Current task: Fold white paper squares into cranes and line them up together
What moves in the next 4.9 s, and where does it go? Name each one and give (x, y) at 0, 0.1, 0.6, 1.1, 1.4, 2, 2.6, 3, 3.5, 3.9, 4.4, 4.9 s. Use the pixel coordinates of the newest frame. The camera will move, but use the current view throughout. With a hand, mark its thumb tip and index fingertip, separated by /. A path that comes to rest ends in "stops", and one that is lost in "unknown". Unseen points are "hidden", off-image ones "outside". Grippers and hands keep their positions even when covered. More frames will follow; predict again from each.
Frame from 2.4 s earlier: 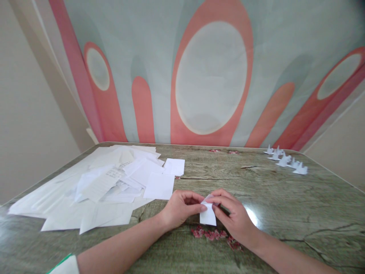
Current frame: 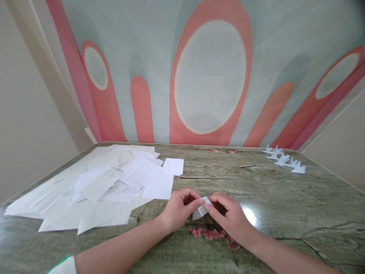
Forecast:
folded white paper: (201, 209) (202, 209) (202, 208) (201, 208) (205, 203) (208, 193) (205, 198) (204, 199) (205, 204) (204, 207) stops
left hand: (205, 202)/(200, 204) (205, 201)/(199, 203) (204, 199)/(198, 203) (204, 200)/(198, 204) (205, 203)/(200, 200) (202, 203)/(204, 190) (200, 200)/(200, 199) (198, 200)/(198, 199) (201, 204)/(202, 205) (201, 205)/(202, 207) (203, 204)/(202, 200) (203, 203)/(202, 204)
right hand: (208, 206)/(209, 210) (208, 206)/(209, 210) (208, 204)/(209, 210) (208, 205)/(212, 217) (210, 201)/(212, 208) (215, 195)/(216, 203) (214, 204)/(207, 200) (212, 205)/(206, 203) (211, 208)/(203, 203) (210, 209)/(203, 206) (210, 205)/(205, 208) (207, 204)/(211, 213)

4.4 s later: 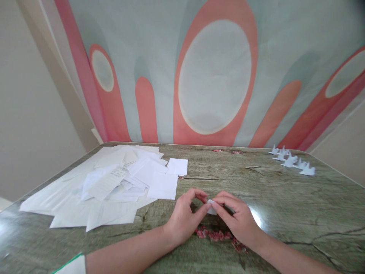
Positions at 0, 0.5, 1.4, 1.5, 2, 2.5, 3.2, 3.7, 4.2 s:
folded white paper: (212, 207) (212, 207) (203, 199) (202, 198) (207, 206) (209, 206) (211, 203) stops
left hand: (208, 205)/(207, 201) (208, 203)/(207, 204) (200, 190)/(200, 196) (200, 190)/(200, 196) (206, 199)/(207, 198) (208, 207)/(209, 194) (204, 201)/(210, 199) (211, 215)/(214, 202) (215, 226)/(216, 208)
right hand: (215, 206)/(210, 209) (212, 205)/(216, 214) (209, 213)/(213, 221) (209, 213)/(215, 221) (213, 203)/(213, 210) (213, 200)/(211, 195) (216, 198)/(214, 199) (217, 198)/(216, 197) (217, 203)/(214, 202)

